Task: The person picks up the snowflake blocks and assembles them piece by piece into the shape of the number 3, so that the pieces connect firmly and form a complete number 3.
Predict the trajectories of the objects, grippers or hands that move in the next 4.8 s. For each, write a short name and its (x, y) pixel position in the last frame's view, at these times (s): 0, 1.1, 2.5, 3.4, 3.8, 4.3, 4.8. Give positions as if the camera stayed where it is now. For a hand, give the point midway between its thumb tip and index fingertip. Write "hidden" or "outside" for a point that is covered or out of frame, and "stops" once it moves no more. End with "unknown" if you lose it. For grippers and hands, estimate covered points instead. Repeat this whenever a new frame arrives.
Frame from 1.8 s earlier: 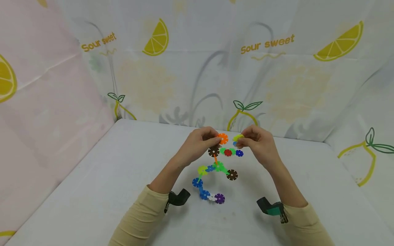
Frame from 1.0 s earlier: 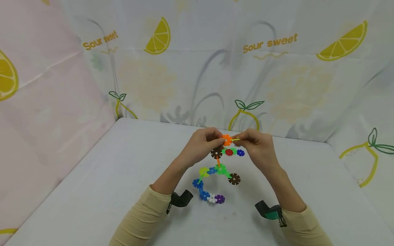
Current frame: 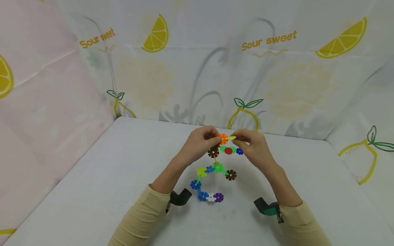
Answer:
red snowflake block: (228, 151) (228, 155) hidden (234, 137) stops
right hand: (229, 140) (225, 160) (217, 165) (230, 136) (232, 133) stops

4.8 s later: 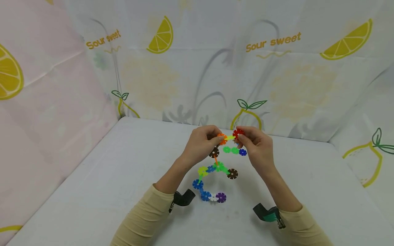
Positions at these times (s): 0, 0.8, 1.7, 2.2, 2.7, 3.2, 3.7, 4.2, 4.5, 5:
multicolored snowflake block assembly: (220, 166) (217, 167) (208, 169) (208, 170) (208, 169) (209, 170) stops
yellow snowflake block: (230, 138) (227, 137) hidden hidden (212, 139) (214, 140) (217, 141) (219, 142) (219, 143) (214, 140)
red snowflake block: (238, 135) (235, 135) (220, 136) (220, 136) (218, 135) (220, 135) (224, 137) (226, 137) (226, 138) (220, 135)
dark blue snowflake block: (243, 152) (243, 152) (243, 152) (240, 157) (237, 150) (233, 141) (232, 139) (233, 141) (232, 142) (228, 137)
left hand: (221, 139) (219, 138) (218, 137) (216, 135) (214, 133) (216, 134) (220, 136) (222, 136) (223, 137) (218, 133)
right hand: (235, 133) (232, 133) (239, 154) (236, 158) (235, 151) (231, 143) (229, 144) (230, 144) (230, 143) (235, 139)

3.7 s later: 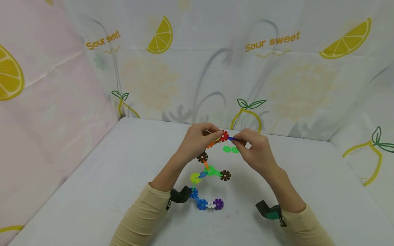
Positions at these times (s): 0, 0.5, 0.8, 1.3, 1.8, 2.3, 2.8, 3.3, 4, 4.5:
yellow snowflake block: (217, 141) (219, 142) (219, 142) (214, 140) (210, 139) (209, 139) (209, 139) (208, 137) (209, 136) (212, 137)
red snowflake block: (223, 136) (226, 137) (225, 138) (220, 134) (216, 133) (216, 134) (216, 134) (214, 132) (215, 131) (218, 133)
dark blue snowflake block: (232, 139) (232, 140) (231, 141) (228, 136) (224, 135) (224, 136) (224, 136) (221, 133) (223, 131) (226, 133)
green snowflake block: (235, 150) (235, 150) (235, 150) (235, 150) (235, 150) (236, 154) (239, 158) (238, 148) (236, 138) (235, 135)
left hand: (220, 135) (222, 136) (222, 136) (218, 132) (214, 132) (213, 132) (213, 132) (211, 131) (212, 130) (215, 131)
right hand: (229, 143) (230, 143) (230, 142) (234, 138) (233, 149) (232, 155) (236, 159) (237, 147) (236, 138) (235, 135)

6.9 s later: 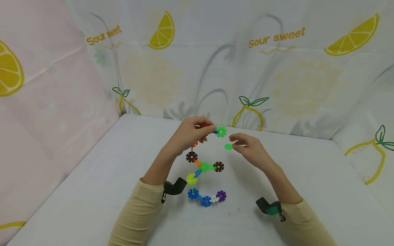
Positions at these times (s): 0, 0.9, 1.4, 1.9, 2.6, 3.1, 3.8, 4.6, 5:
multicolored snowflake block assembly: (204, 167) (199, 167) (199, 168) (199, 169) (212, 168) (219, 168) (225, 170) stops
red snowflake block: (204, 127) (198, 128) hidden hidden hidden hidden hidden (213, 142) (210, 142)
green snowflake block: (221, 131) (215, 133) (216, 135) (214, 135) (217, 128) (223, 129) (228, 132) (228, 132) (223, 131)
green snowflake block: (228, 146) (234, 157) (235, 159) (231, 156) (230, 138) (233, 134) stops
left hand: (212, 129) (209, 130) (210, 132) (210, 133) (213, 128) (219, 129) (224, 131) (224, 131) (221, 130)
right hand: (228, 142) (229, 159) (230, 161) (228, 156) (227, 142) (230, 139) (233, 138) (234, 136) (241, 139)

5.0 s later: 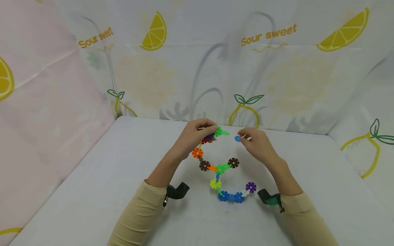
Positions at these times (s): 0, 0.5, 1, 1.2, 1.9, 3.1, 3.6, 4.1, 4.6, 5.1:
light blue snowflake block: (238, 138) (237, 138) (242, 148) (244, 150) (245, 151) (235, 132) stops
right hand: (236, 137) (235, 146) (238, 149) (240, 151) (241, 153) (232, 134) stops

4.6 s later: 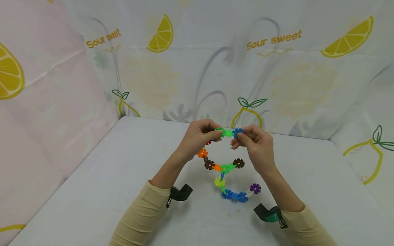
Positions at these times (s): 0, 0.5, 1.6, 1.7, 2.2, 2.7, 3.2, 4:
multicolored snowflake block assembly: (225, 168) (226, 168) (228, 168) (226, 165) (221, 160) (223, 161) (230, 161) (234, 162)
yellow snowflake block: hidden hidden (206, 148) (203, 147) (199, 144) (203, 147) (221, 134) (238, 135)
red snowflake block: (209, 142) (209, 143) (209, 142) (205, 141) (200, 137) (200, 138) (215, 126) (232, 131)
dark blue snowflake block: hidden hidden (212, 140) (210, 138) (204, 133) (203, 132) (210, 128) (226, 132)
green snowflake block: (220, 133) (219, 134) (218, 131) (214, 129) (208, 124) (207, 127) (210, 130) (220, 134)
green snowflake block: (228, 133) (228, 134) (226, 130) (222, 128) (214, 123) (211, 124) (213, 131) (216, 139)
light blue snowflake block: (238, 133) (237, 134) (234, 129) (230, 126) (221, 120) (215, 121) (211, 134) (212, 143)
left hand: (219, 133) (218, 134) (218, 130) (215, 127) (207, 121) (203, 122) (205, 125) (218, 131)
right hand: (234, 135) (234, 136) (239, 132) (236, 137) (212, 165) (220, 163) (221, 164) (234, 156)

